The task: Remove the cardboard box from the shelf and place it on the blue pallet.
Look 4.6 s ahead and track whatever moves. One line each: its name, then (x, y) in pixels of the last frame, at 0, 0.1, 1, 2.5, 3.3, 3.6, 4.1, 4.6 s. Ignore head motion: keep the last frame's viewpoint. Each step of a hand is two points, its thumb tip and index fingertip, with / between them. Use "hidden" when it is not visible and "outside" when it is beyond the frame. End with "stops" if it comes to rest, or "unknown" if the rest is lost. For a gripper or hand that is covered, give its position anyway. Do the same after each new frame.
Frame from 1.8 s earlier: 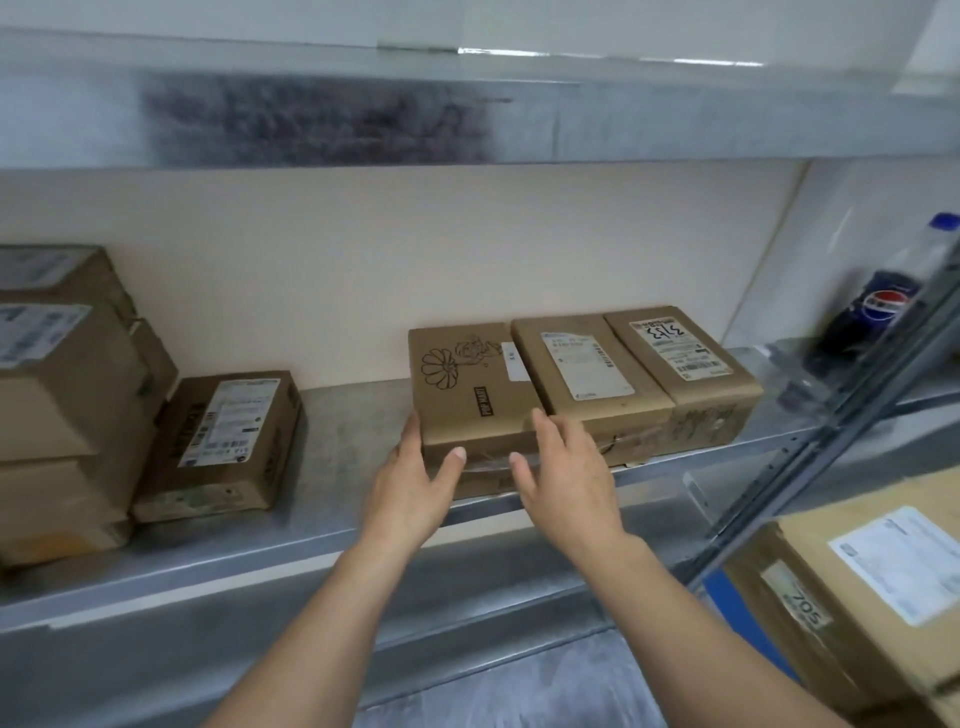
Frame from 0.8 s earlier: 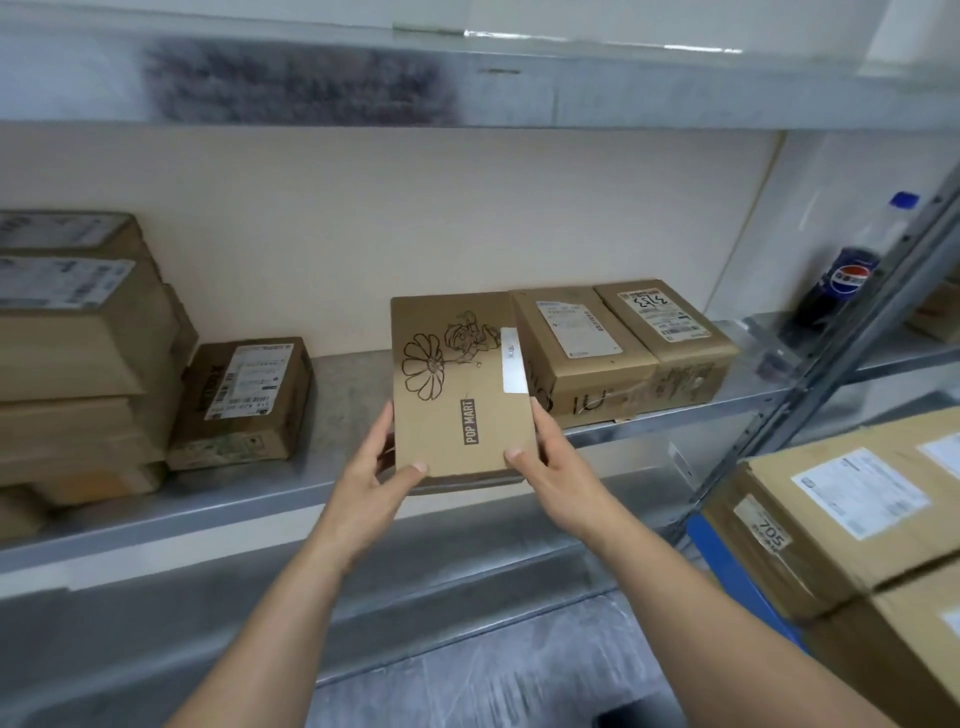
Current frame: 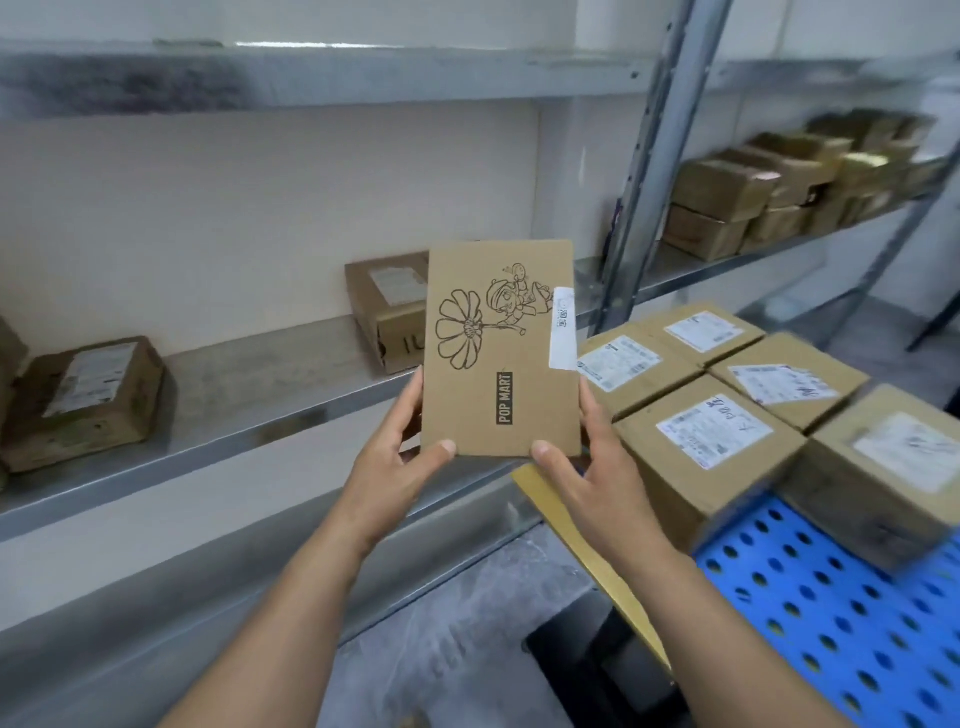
POP MART cardboard box with flower drawing: (502, 348) (566, 353) (864, 590) (820, 553) (809, 559) stops
left hand: (448, 441)/(424, 360) (504, 445)/(486, 362) (769, 604)/(784, 525) (751, 510)/(750, 482) (606, 484)/(592, 431) (518, 442)/(487, 382) (409, 336)/(373, 298) (375, 307)/(354, 295)
right hand: (531, 445)/(572, 367) (589, 455)/(640, 378) (864, 687)/outside (844, 595)/(912, 602) (624, 531)/(655, 485) (540, 462)/(573, 411) (453, 328)/(479, 293) (424, 302)/(451, 276)

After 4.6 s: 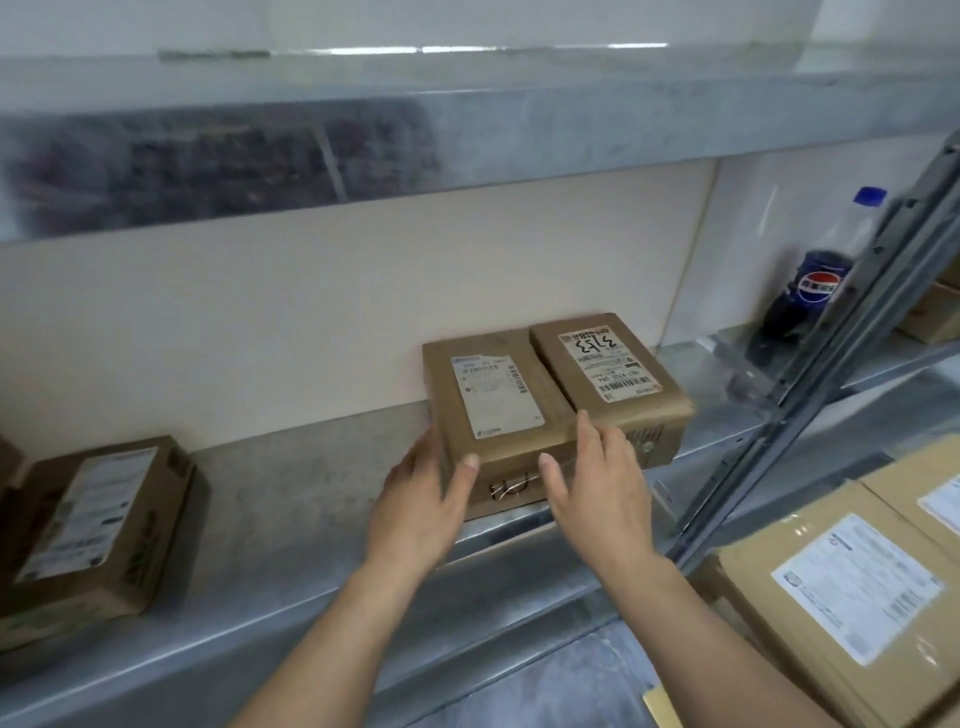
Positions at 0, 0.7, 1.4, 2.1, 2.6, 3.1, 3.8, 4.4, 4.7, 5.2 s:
cardboard box marked IU with torn white label: (495, 416) (467, 431) (610, 502) outside hidden hidden outside outside hidden hidden
left hand: (470, 453)/(440, 416) (430, 481)/(410, 423) (543, 699)/(513, 553) unknown
right hand: (545, 449)/(586, 401) (500, 479)/(510, 422) outside/(771, 586) unknown

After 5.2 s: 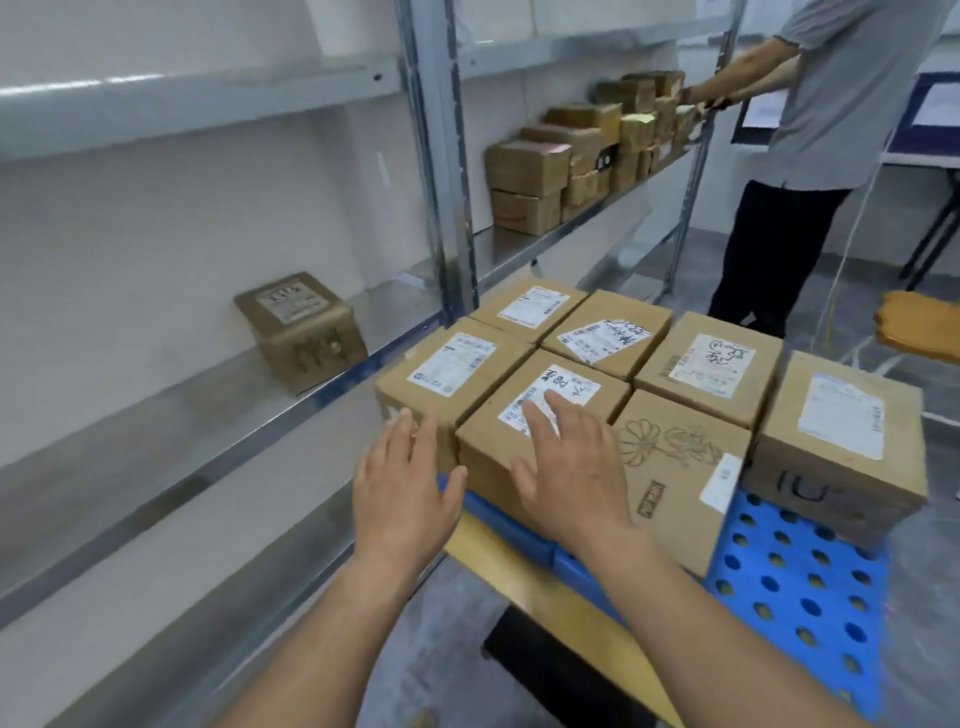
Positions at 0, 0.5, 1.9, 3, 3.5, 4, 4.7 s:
cardboard box marked 3753: (302, 330) (302, 330) (308, 279) (902, 461) (860, 579) (819, 582) (823, 573)
left hand: (460, 455)/(425, 396) (308, 375)/(262, 342) (281, 323)/(260, 282) (796, 543)/(802, 444) (782, 603)/(766, 520) (759, 585)/(755, 538) (735, 538)/(743, 480)
right hand: (519, 492)/(533, 429) (369, 353)/(379, 314) (331, 310)/(343, 264) (928, 599)/outside (898, 682)/outside (861, 655)/(896, 619) (895, 602)/(930, 585)

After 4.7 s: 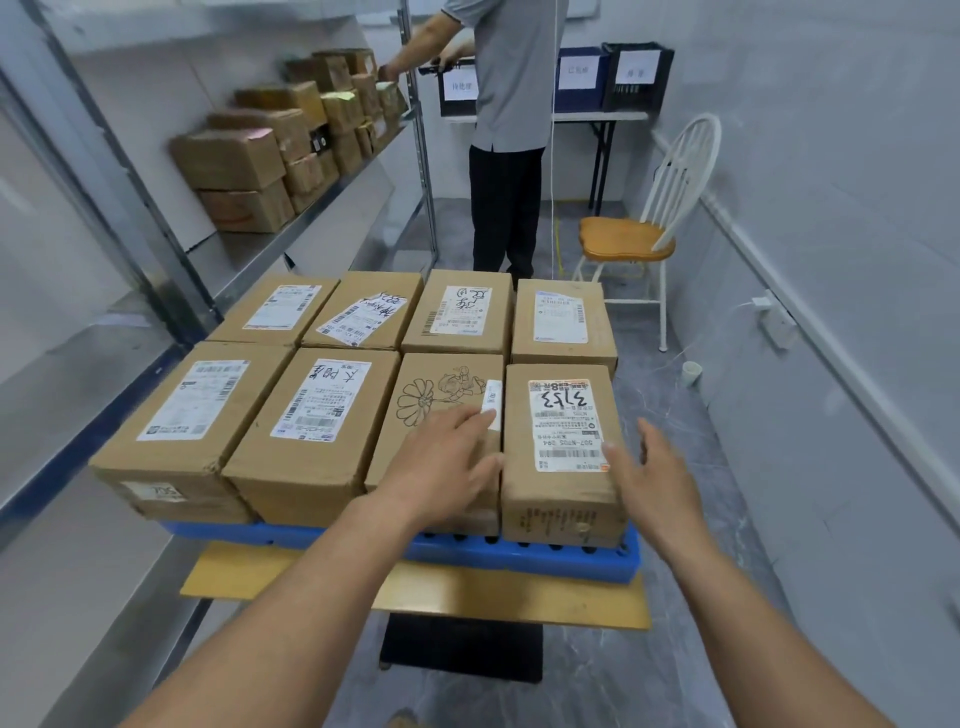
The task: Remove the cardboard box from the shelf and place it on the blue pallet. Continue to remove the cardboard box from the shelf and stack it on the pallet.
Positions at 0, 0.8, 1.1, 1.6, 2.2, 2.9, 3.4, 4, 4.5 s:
left hand: (502, 446)/(496, 396) (271, 417)/(247, 380) (280, 418)/(256, 381) (324, 343)/(300, 310) (437, 336)/(423, 311) (432, 331)/(422, 298) (334, 478)/(320, 451) outside unknown
right hand: (608, 437)/(625, 415) (434, 415)/(458, 383) (442, 416)/(466, 383) (477, 344)/(503, 319) (567, 346)/(582, 338) (534, 330)/(544, 311) (391, 469)/(391, 444) outside unknown

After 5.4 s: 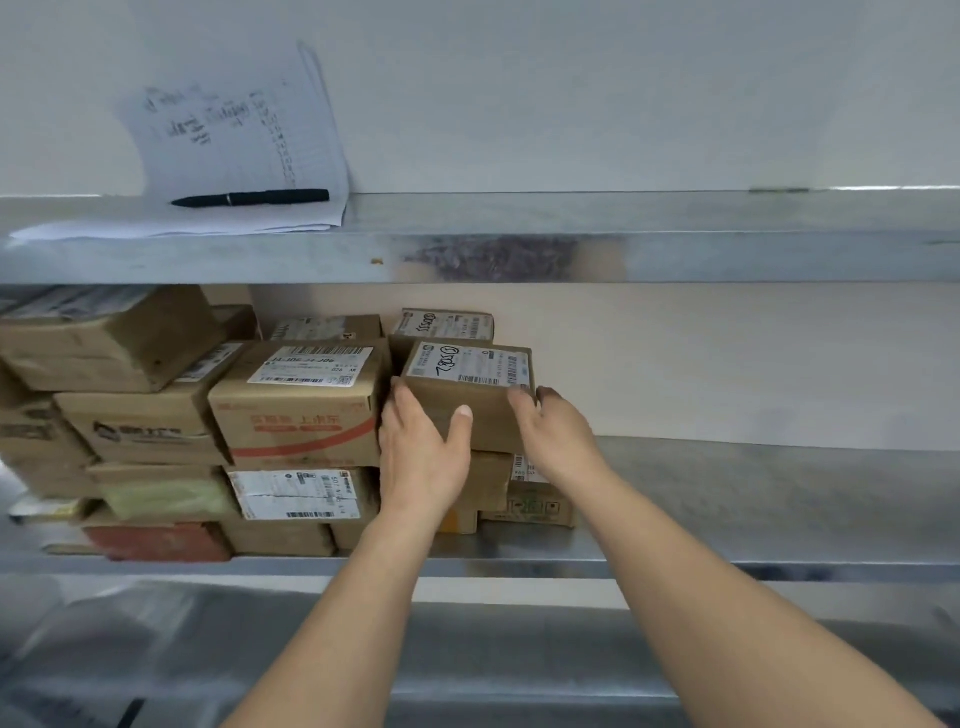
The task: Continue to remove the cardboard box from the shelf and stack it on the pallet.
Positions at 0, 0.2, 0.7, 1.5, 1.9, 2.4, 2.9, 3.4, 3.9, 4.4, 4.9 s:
small cardboard box marked 5082: (468, 392) (476, 395) (591, 422) outside outside outside outside outside outside stops
left hand: (462, 402)/(391, 372) (444, 392)/(391, 375) (539, 434)/(532, 393) outside outside outside outside outside outside outside outside
right hand: (514, 385)/(524, 398) (530, 383)/(528, 391) (633, 459)/(636, 416) outside outside outside outside outside outside outside outside

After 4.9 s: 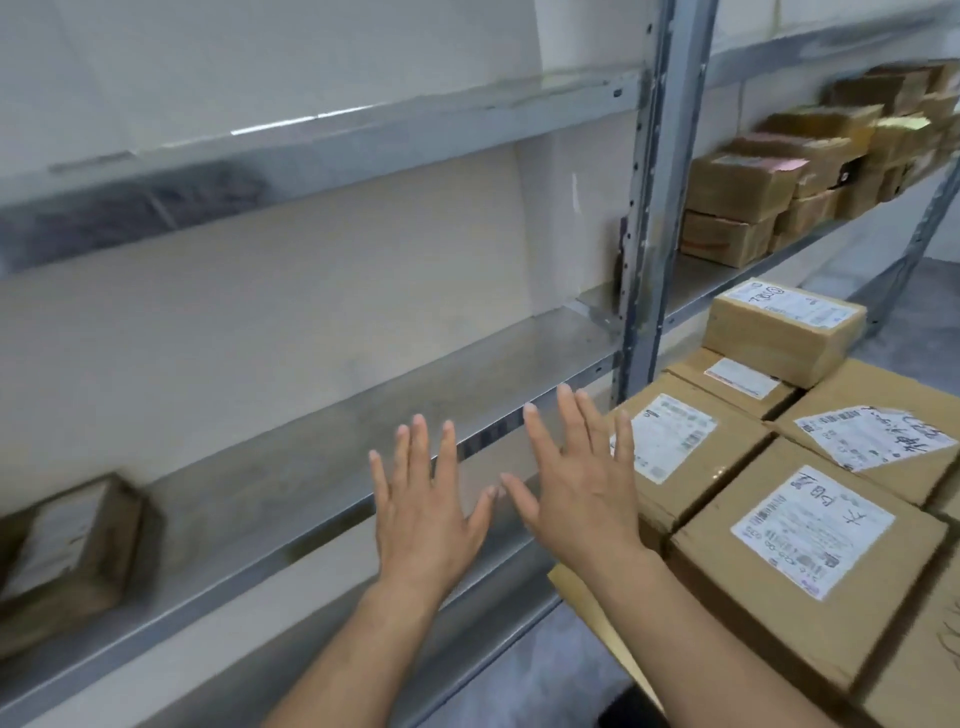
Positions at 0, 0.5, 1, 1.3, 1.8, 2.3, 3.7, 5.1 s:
cardboard box with red stripe: hidden outside outside outside outside outside (562, 388) (757, 373)
left hand: (490, 490)/(443, 444) (243, 550)/(177, 479) outside outside outside outside (496, 419)/(481, 371) (683, 366)/(695, 324)
right hand: (510, 474)/(538, 421) (283, 519)/(332, 465) outside outside outside outside (575, 440)/(603, 390) (765, 403)/(789, 382)

